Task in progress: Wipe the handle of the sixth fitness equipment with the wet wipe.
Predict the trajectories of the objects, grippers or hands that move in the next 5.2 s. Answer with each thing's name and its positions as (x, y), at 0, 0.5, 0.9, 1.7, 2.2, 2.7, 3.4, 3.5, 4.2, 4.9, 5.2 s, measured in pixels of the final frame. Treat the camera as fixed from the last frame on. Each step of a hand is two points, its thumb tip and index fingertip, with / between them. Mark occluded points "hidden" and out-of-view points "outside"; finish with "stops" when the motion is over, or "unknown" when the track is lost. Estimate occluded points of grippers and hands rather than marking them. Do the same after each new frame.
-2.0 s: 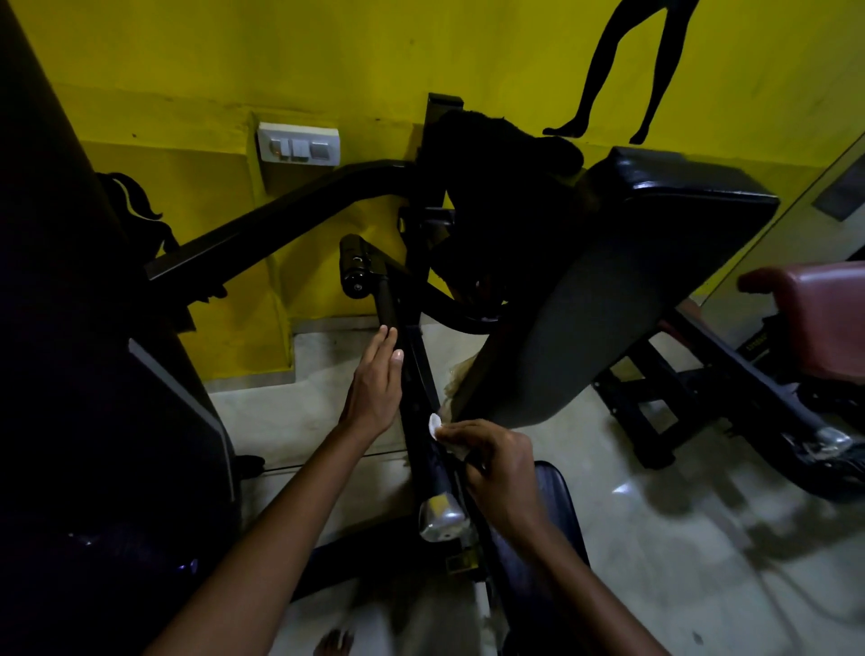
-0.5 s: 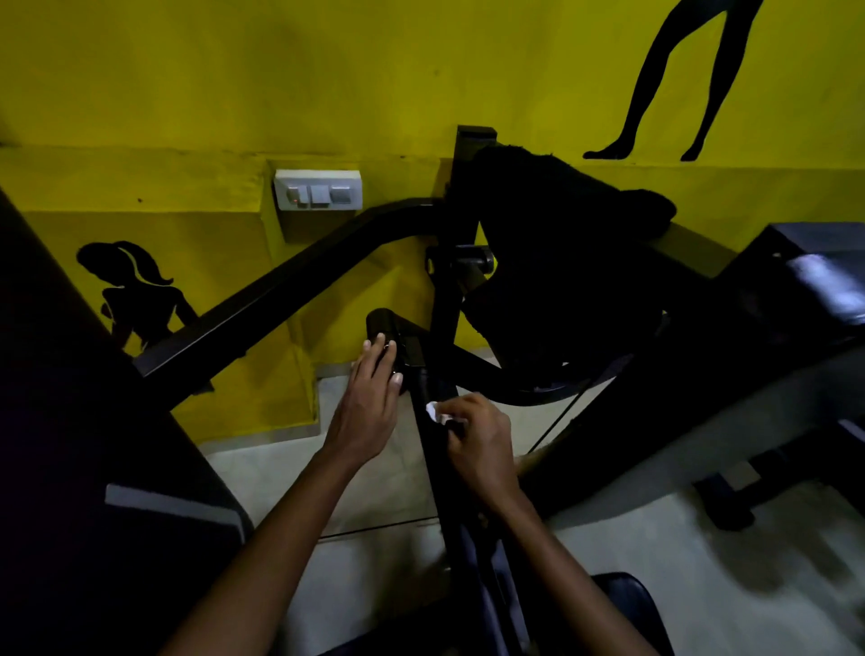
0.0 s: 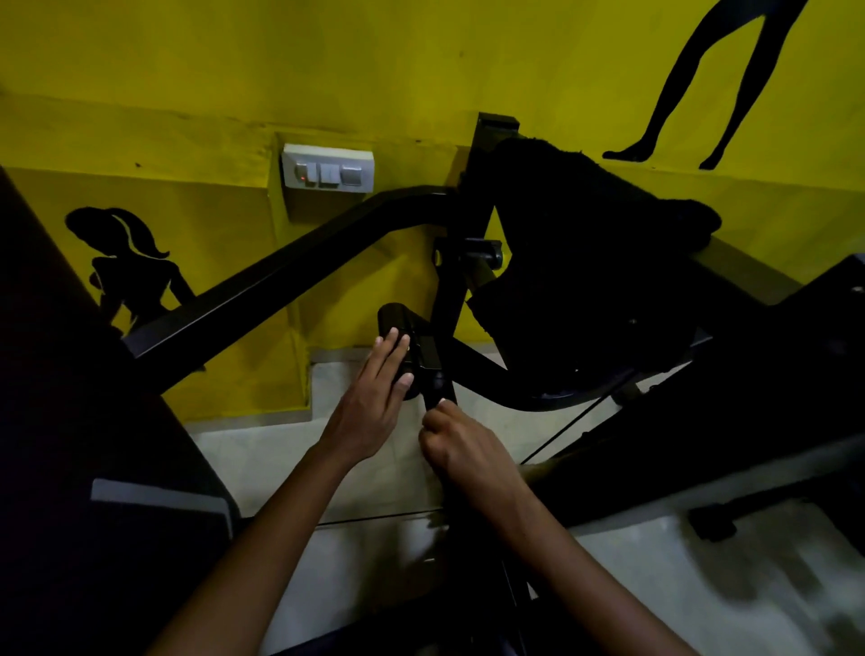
white wet wipe: (443, 402) (452, 430) (454, 475) (474, 647) outside outside (436, 445) (432, 426) (433, 405) outside hidden
left hand: (410, 374)/(406, 335) (406, 386)/(408, 345) (417, 408)/(421, 371) (441, 484)/(442, 437) (460, 538)/(452, 476) (448, 500)/(442, 443) (412, 392)/(410, 352) (405, 383)/(407, 345) (396, 390)/(396, 347) outside unknown
right hand: (433, 461)/(435, 448) (425, 491)/(428, 480) (440, 573)/(453, 572) outside outside outside (441, 479)/(443, 480) (442, 462)/(440, 462) (457, 406)/(428, 390) outside unknown

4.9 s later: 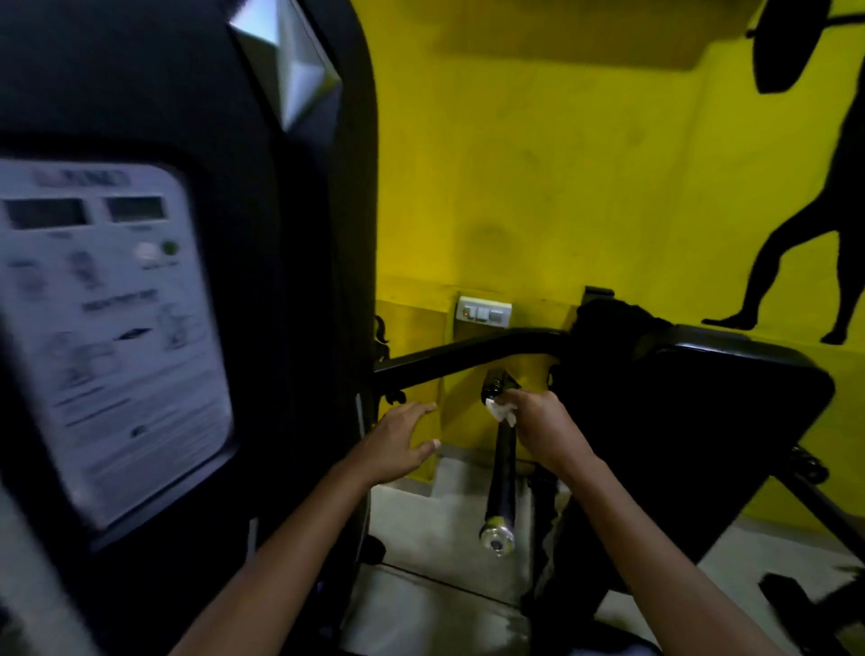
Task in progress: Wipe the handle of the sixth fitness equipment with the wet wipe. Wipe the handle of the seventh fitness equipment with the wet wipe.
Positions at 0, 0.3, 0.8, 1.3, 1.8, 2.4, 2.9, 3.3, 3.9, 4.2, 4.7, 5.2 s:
white wet wipe: (500, 410) (429, 435) outside outside outside outside outside outside outside outside outside outside
left hand: (438, 440)/(433, 401) (353, 481)/(351, 429) outside unknown
right hand: (524, 417)/(498, 404) (451, 442)/(419, 425) outside outside outside outside outside outside outside outside outside outside

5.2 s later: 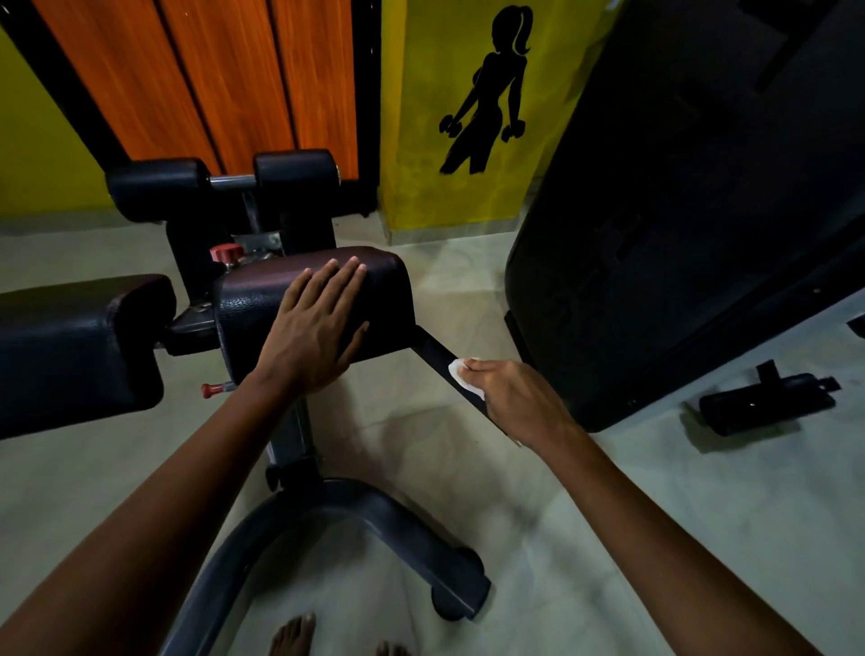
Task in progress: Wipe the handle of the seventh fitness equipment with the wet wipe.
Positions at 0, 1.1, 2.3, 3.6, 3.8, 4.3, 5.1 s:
white wet wipe: (464, 376) (443, 359) (441, 361) (488, 406) (454, 373) (446, 335) (451, 350)
right hand: (471, 379)/(458, 372) (451, 361)/(445, 358) (478, 392)/(462, 382) (534, 448)/(511, 429) (495, 405)/(478, 394) (465, 337)/(445, 330) (474, 352)/(450, 338)

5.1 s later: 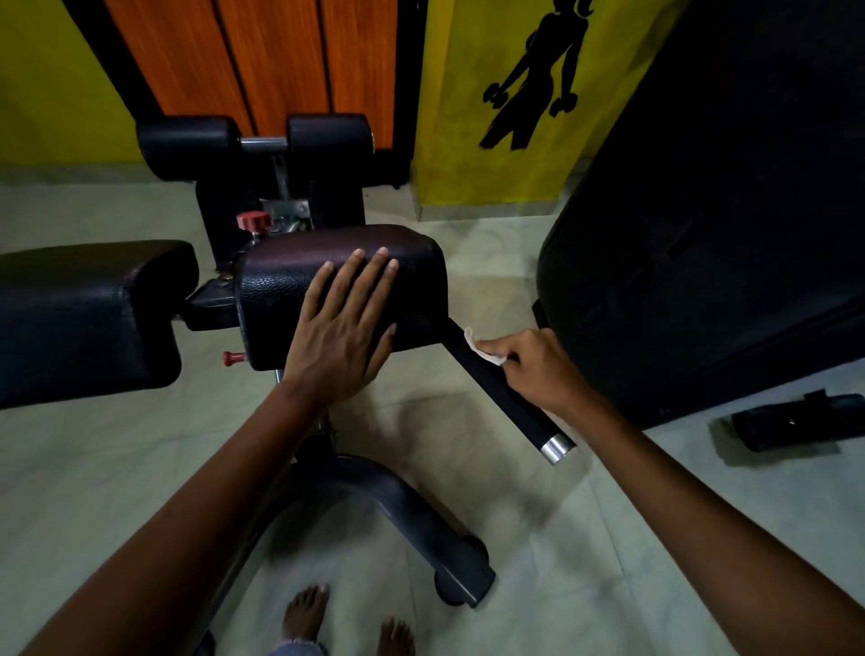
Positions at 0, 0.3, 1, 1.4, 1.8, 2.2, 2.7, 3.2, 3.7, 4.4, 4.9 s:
white wet wipe: (482, 349) (483, 353) (535, 400) (533, 398) (474, 341) (465, 326) (511, 277) (530, 104) outside outside outside
left hand: (392, 320)/(383, 259) (394, 321)/(383, 260) (395, 323)/(385, 260) (395, 323)/(384, 260) (393, 322)/(383, 261) (394, 323)/(383, 262) (387, 313)/(392, 251) (259, 175)/(286, 121) outside unknown
right hand: (508, 353)/(482, 335) (511, 360)/(481, 339) (561, 412)/(533, 388) (557, 404)/(527, 382) (494, 338)/(469, 324) (477, 317)/(452, 311) (503, 273)/(502, 283) (556, 82)/(535, 92) outside outside outside

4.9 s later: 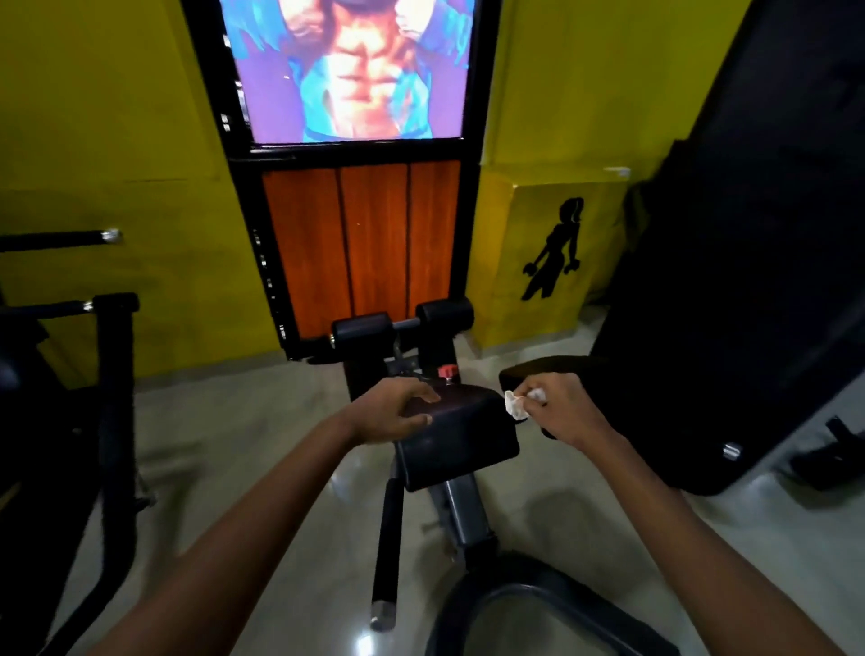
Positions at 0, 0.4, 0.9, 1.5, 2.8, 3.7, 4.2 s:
white wet wipe: (518, 403) (508, 433) (538, 461) (414, 485) (394, 524) (390, 561) (393, 473)
left hand: (430, 412)/(437, 392) (434, 415)/(454, 404) (450, 411)/(484, 406) (418, 439)/(452, 444) (410, 443)/(438, 448) stops
right hand: (527, 398)/(519, 399) (514, 432)/(511, 431) (541, 463)/(542, 459) (406, 491)/(411, 489) (375, 533)/(394, 534) (378, 568)/(401, 561) (378, 473)/(388, 480)

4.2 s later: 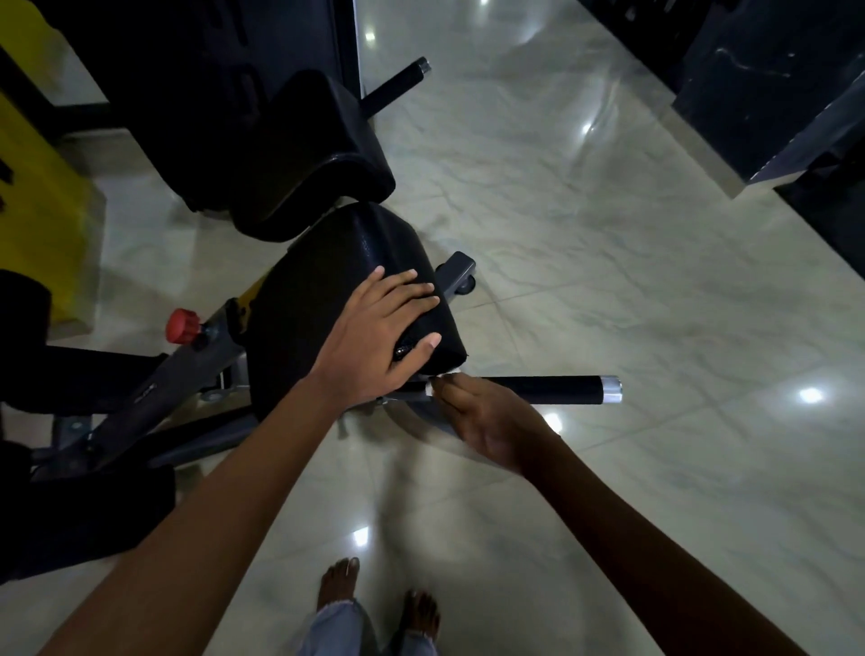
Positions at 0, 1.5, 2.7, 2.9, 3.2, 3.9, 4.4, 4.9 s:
white wet wipe: (435, 384) (519, 391) (438, 390) (441, 387) (457, 378) (498, 373) (521, 374) (545, 374)
right hand: (440, 403)/(436, 396) (536, 404)/(530, 397) (454, 396)/(451, 399) (463, 396)/(457, 396) (481, 376)/(451, 377) (529, 372)/(492, 374) (551, 371)/(514, 366) (577, 369)/(540, 368)

